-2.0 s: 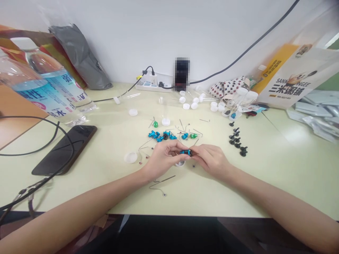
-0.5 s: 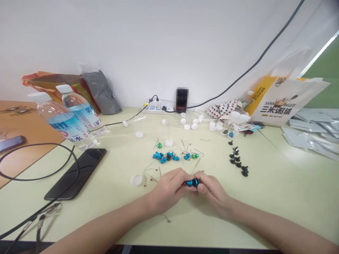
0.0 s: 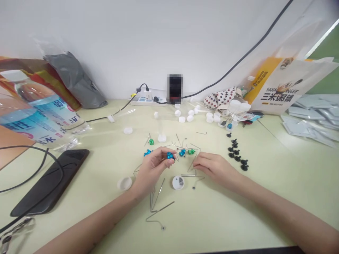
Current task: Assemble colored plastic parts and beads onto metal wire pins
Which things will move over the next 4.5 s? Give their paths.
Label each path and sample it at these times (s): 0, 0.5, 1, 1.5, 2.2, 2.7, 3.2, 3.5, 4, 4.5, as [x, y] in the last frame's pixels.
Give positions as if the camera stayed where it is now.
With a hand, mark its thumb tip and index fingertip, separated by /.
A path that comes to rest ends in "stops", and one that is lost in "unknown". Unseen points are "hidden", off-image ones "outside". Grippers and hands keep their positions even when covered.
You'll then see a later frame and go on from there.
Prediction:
blue metallic part with pin: [170, 156] [173, 159] [177, 165] [182, 175] [184, 178] [178, 166] [175, 164] stops
bent metal wire with bead: [195, 178] [191, 176] [205, 178] [203, 178] [205, 179] [195, 173] [192, 173] [192, 176] [191, 180] [189, 184]
left hand: [174, 160]/[176, 156] [178, 163]/[176, 160] [180, 169]/[181, 165] [182, 175]/[186, 176] [185, 179]/[189, 179] [180, 171]/[181, 165] [176, 168]/[178, 164] [175, 167]/[174, 163] [176, 167]/[175, 164] [176, 169]/[179, 165]
right hand: [198, 165]/[195, 169] [202, 182]/[201, 187] [201, 170]/[204, 175] [201, 168]/[204, 173] [200, 170]/[203, 174] [198, 169]/[192, 167] [197, 176]/[195, 173] [204, 177]/[200, 177] [200, 180]/[199, 186] [194, 181]/[195, 184]

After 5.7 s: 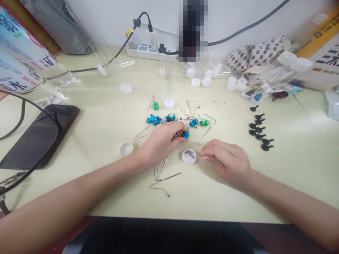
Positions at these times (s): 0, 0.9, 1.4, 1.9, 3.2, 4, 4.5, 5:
right hand: [206, 155]/[203, 159] [206, 156]/[204, 160] [206, 156]/[203, 160] [205, 156]/[203, 160] [211, 150]/[205, 153] [209, 158]/[205, 160] stops

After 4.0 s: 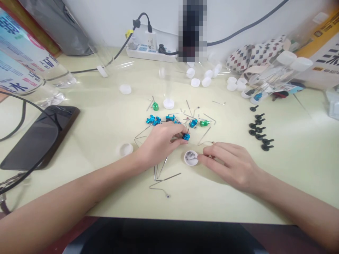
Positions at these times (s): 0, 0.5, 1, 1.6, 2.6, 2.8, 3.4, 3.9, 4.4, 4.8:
bent metal wire with bead: [197, 158] [197, 157] [195, 158] [201, 149] [203, 139] [203, 139] [201, 140] [201, 141] [198, 143] [199, 144]
right hand: [208, 159]/[204, 161] [208, 160]/[204, 161] [206, 160]/[202, 162] [208, 151]/[204, 152] [210, 141]/[207, 143] [210, 142]/[206, 143] [209, 143]/[205, 145] [210, 147]/[205, 147] [209, 146]/[202, 146] [204, 146]/[201, 152]

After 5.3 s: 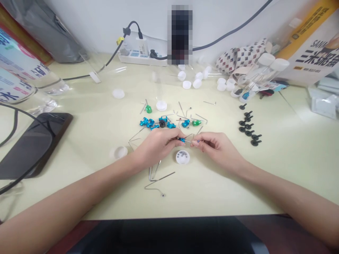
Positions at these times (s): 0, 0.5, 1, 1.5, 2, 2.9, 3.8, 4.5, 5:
blue metallic part with pin: [182, 140] [181, 139] [178, 140] [177, 139] [179, 140] [179, 140] [180, 141] [178, 140] [175, 137]
right hand: [197, 144]/[193, 150] [195, 143]/[197, 151] [195, 143]/[194, 141] [203, 146]/[199, 149] [203, 146]/[198, 146] [201, 145]/[197, 144] [198, 145]/[196, 146] [195, 144]/[194, 147] [203, 146]/[194, 140]

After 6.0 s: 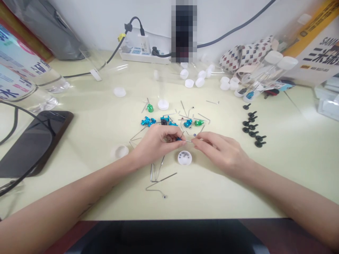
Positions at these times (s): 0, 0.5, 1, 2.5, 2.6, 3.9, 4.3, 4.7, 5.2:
blue metallic part with pin: [179, 140] [179, 139] [180, 139] [181, 141] [181, 141] [176, 135] [174, 132] stops
white cap holding small screws: [185, 157] [185, 157] [185, 157] [185, 157] [185, 157] [185, 157] [185, 157] [185, 157] [188, 151]
left hand: [186, 143]/[187, 145] [186, 143]/[186, 145] [187, 144]/[187, 142] [187, 146]/[187, 144] [187, 146]/[187, 144] [184, 138]/[183, 140] [182, 135]/[182, 137] stops
right hand: [204, 146]/[196, 144] [202, 150]/[201, 149] [204, 147]/[200, 145] [204, 145]/[198, 144] [203, 146]/[198, 145] [204, 146]/[196, 140] [198, 158]/[199, 149] [198, 165]/[199, 149] [190, 160]/[190, 146]

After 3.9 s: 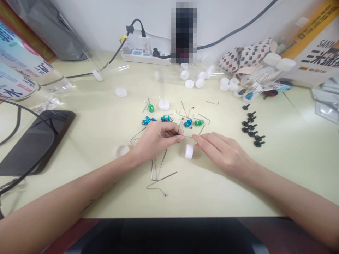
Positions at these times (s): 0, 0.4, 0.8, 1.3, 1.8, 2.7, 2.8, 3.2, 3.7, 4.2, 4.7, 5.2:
right hand: [204, 146]/[196, 139] [198, 157]/[199, 149] [198, 164]/[199, 148] [190, 159]/[190, 145] [194, 154]/[186, 144] [201, 161]/[195, 161] [201, 160]/[196, 163] [202, 150]/[197, 147] [202, 144]/[203, 146] [201, 140]/[197, 134] [200, 138]/[195, 141] [195, 139]/[196, 147]

